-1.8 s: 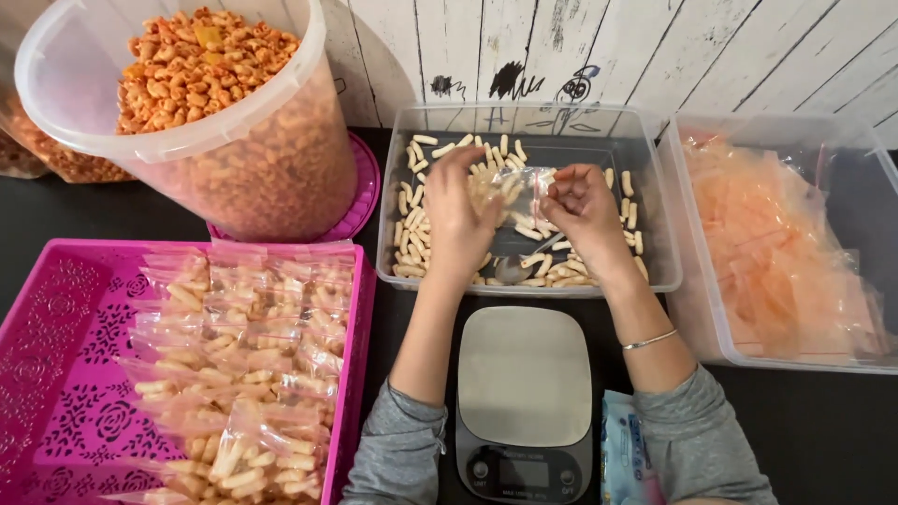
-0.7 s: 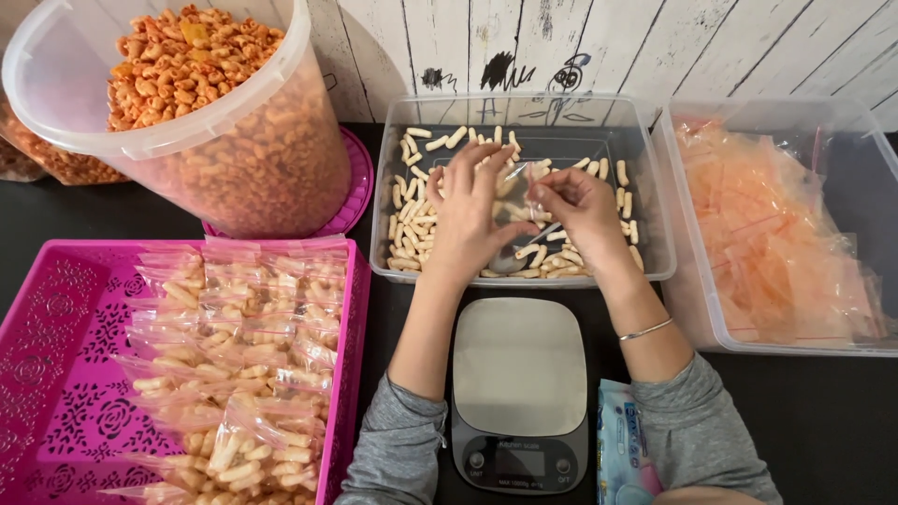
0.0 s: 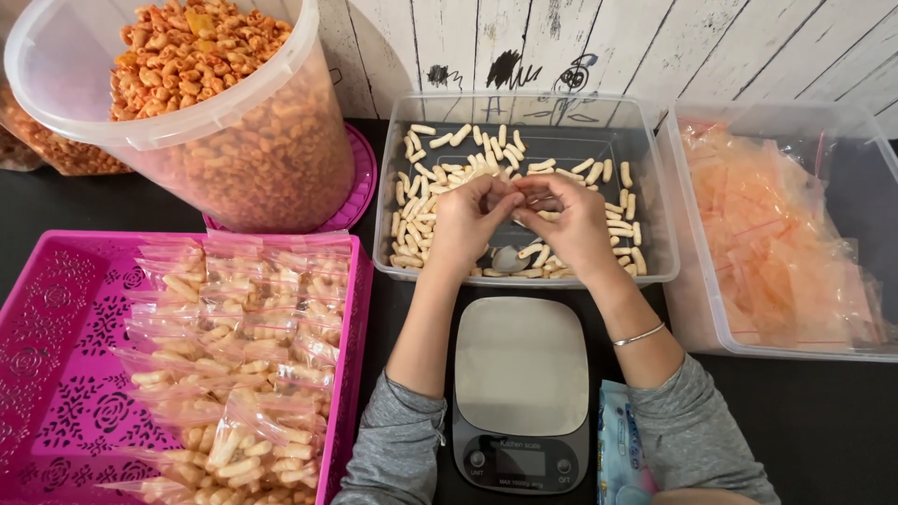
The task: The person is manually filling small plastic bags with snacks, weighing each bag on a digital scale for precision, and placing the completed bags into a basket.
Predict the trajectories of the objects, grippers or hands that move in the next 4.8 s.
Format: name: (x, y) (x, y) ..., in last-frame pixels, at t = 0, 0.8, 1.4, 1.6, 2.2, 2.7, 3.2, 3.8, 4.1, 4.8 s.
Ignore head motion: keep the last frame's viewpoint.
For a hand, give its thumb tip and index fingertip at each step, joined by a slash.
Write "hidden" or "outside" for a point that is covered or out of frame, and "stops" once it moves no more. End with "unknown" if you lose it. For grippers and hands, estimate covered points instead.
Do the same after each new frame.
small clear zip bag: (514, 196) (509, 183) (526, 201) (524, 211) (528, 214) (511, 198) (485, 171) (470, 159) stops
metal spoon: (525, 250) (525, 250) (525, 250) (525, 250) (525, 250) (539, 237) (538, 233) (579, 157) (553, 181) (560, 195)
left hand: (521, 201)/(515, 200) (526, 200)/(513, 204) (536, 240)/(532, 158) (536, 242)/(538, 171) (545, 244)/(545, 198) (532, 214)/(522, 173) (505, 181)/(482, 141) (484, 169)/(450, 130) stops
right hand: (509, 215)/(516, 179) (541, 197)/(524, 192) (522, 208)/(521, 199) (523, 210)/(520, 208) (533, 221)/(545, 221) (573, 224)/(568, 221) (570, 219)/(571, 210) (622, 161)/(613, 145) (581, 177)/(565, 168) (599, 178)/(580, 179)

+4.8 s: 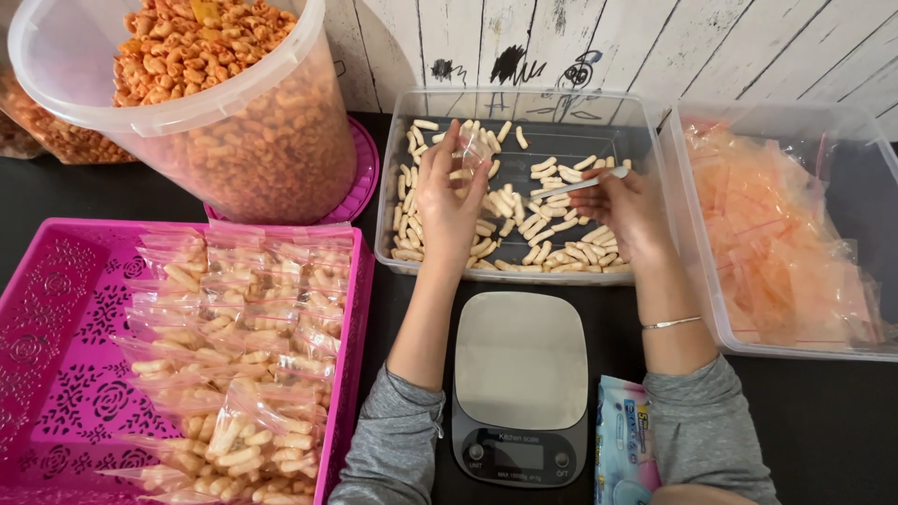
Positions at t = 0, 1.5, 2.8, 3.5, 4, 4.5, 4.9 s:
small clear zip bag: (470, 151) (510, 192) (452, 161) stops
metal spoon: (564, 188) (577, 168) (553, 138) (538, 175) (542, 195) (541, 205) (582, 164)
left hand: (487, 164)/(454, 124) (532, 218)/(513, 167) (473, 160)/(430, 128) (475, 164)/(433, 131) (470, 166)/(433, 131) (474, 166)/(433, 131) (479, 167)/(436, 133)
right hand: (602, 174)/(583, 175) (619, 146)/(604, 153) (591, 141)/(581, 124) (575, 159)/(553, 162) (587, 162)/(566, 170) (572, 170)/(556, 183) (642, 140)/(616, 142)

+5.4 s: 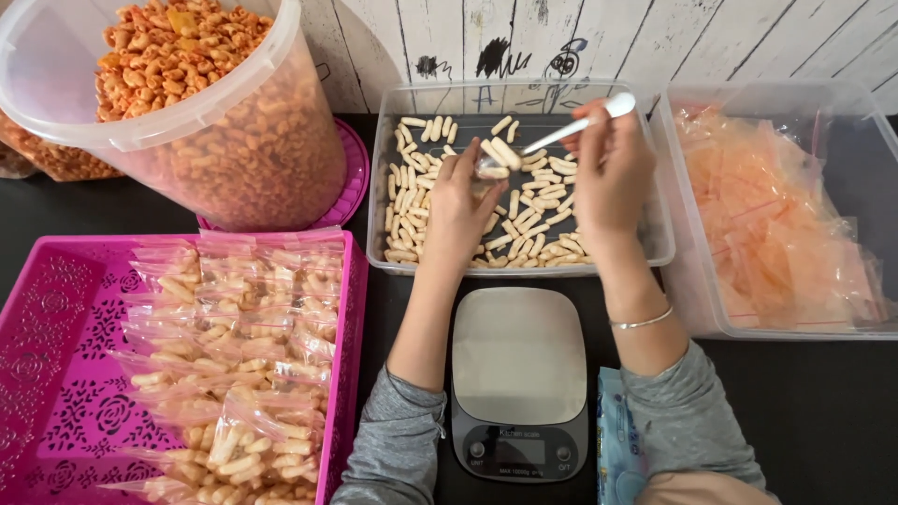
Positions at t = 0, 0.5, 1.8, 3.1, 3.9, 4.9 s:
small clear zip bag: (487, 171) (485, 179) (472, 175) (505, 157) (500, 188) (512, 201)
metal spoon: (553, 137) (532, 137) (562, 118) (504, 232) stops
left hand: (505, 186)/(479, 144) (507, 184)/(471, 138) (498, 173)/(453, 126) (517, 182)/(481, 153) (501, 169)/(493, 160) (506, 176)/(502, 170)
right hand: (600, 109)/(580, 115) (561, 123)/(554, 126) (625, 105)/(609, 109) (495, 202)/(504, 171) (502, 186)/(505, 163) (511, 185)/(515, 165)

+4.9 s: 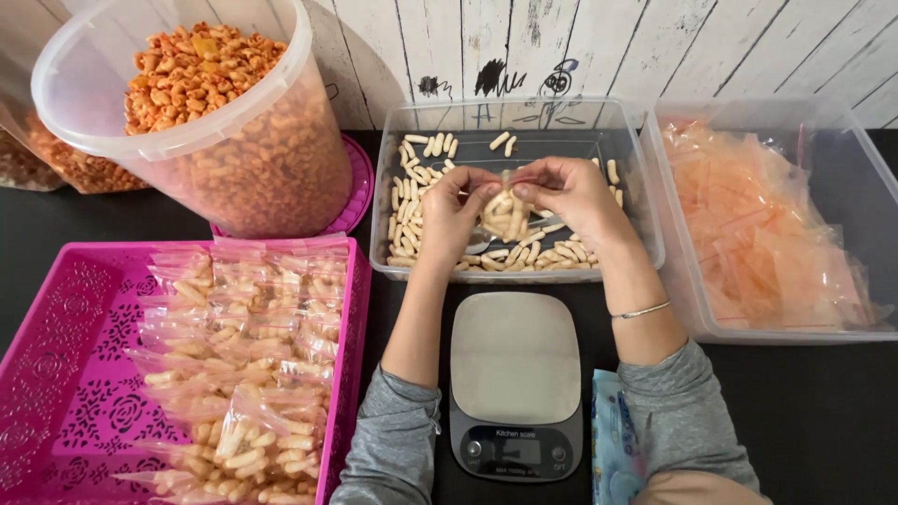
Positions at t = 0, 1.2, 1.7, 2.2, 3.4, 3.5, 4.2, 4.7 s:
small clear zip bag: (507, 208) (514, 312) (505, 332) (507, 334) (514, 343) (515, 352) (514, 360) (431, 385)
left hand: (502, 185)/(498, 179) (502, 285)/(493, 283) (484, 305)/(470, 283) (468, 296)/(451, 279) (507, 311)/(495, 277) (517, 312)/(509, 291) (509, 319)/(507, 312) (418, 321)/(417, 330)
right hand: (507, 193)/(510, 174) (535, 273)/(539, 259) (540, 292)/(551, 269) (561, 282)/(569, 267) (531, 297)/(532, 275) (525, 303)/(525, 286) (555, 323)/(556, 310) (475, 325)/(482, 332)

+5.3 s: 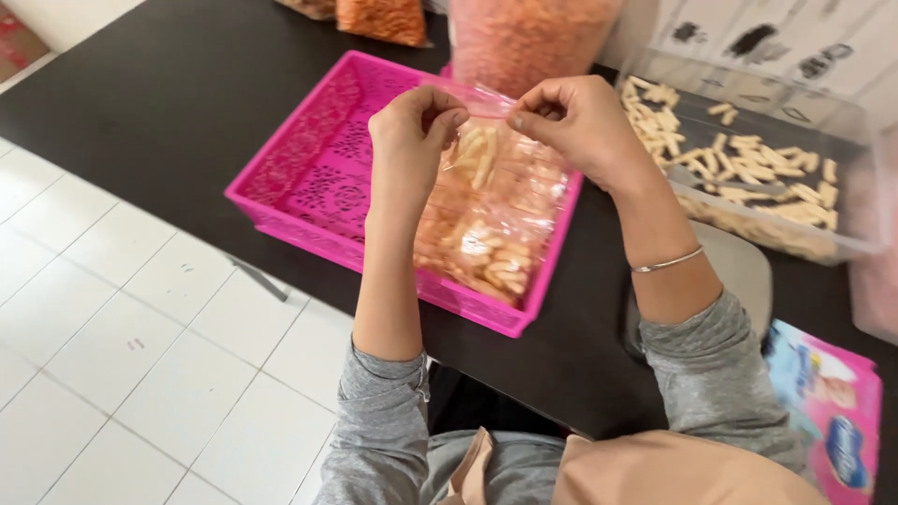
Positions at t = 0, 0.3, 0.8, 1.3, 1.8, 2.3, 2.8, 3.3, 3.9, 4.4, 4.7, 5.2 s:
small clear zip bag: (476, 146) (404, 147) (382, 176) (398, 187) (411, 195) stops
left hand: (458, 115)/(460, 122) (387, 111)/(390, 114) (369, 146)/(372, 148) (386, 170)/(389, 171) (392, 149)/(391, 143) (395, 150)/(395, 144) (500, 148)/(497, 141) (738, 226)/(732, 224) outside outside (890, 204)/(887, 191) (879, 189)/(876, 190)
right hand: (505, 119)/(511, 128) (433, 124)/(435, 120) (403, 170)/(408, 166) (420, 191)/(427, 186) (419, 167)/(424, 167) (421, 164)/(422, 160) (510, 156)/(507, 153) (745, 238)/(739, 235) outside outside outside outside

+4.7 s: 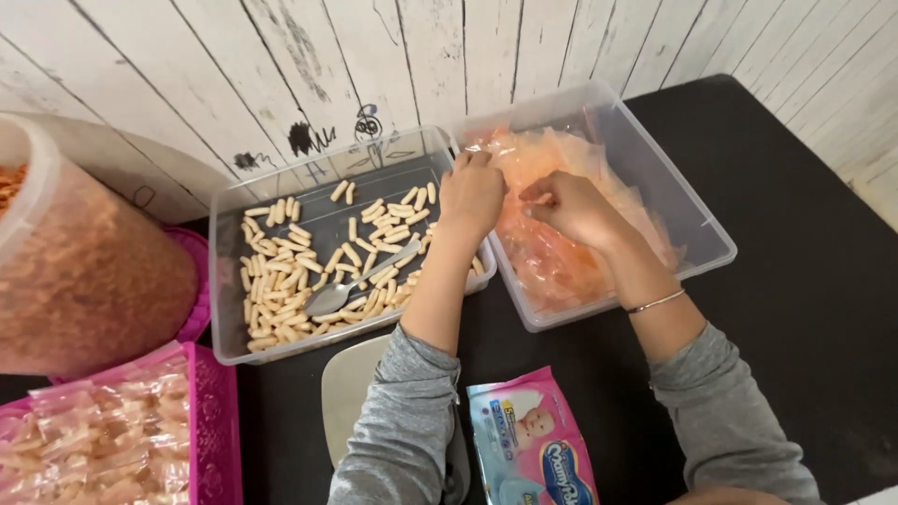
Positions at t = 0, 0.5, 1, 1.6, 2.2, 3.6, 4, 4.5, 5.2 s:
small clear zip bag: hidden hidden (527, 167) (433, 158) (313, 213) (312, 234) (314, 261) (324, 271) (299, 230)
left hand: (505, 191)/(497, 180) (490, 183)/(494, 180) (515, 180)/(523, 178) (442, 179)/(408, 137) (319, 248)/(269, 216) (349, 264)/(282, 207) (311, 243)/(303, 246) (315, 246)/(319, 253) (329, 250)/(324, 248)
right hand: (527, 212)/(526, 199) (532, 214)/(529, 190) (535, 185)/(534, 155) (460, 146)/(460, 143) (348, 204)/(351, 197) (337, 238)/(340, 226) (324, 251)/(325, 236) (329, 259)/(326, 254) (329, 252)/(330, 242)

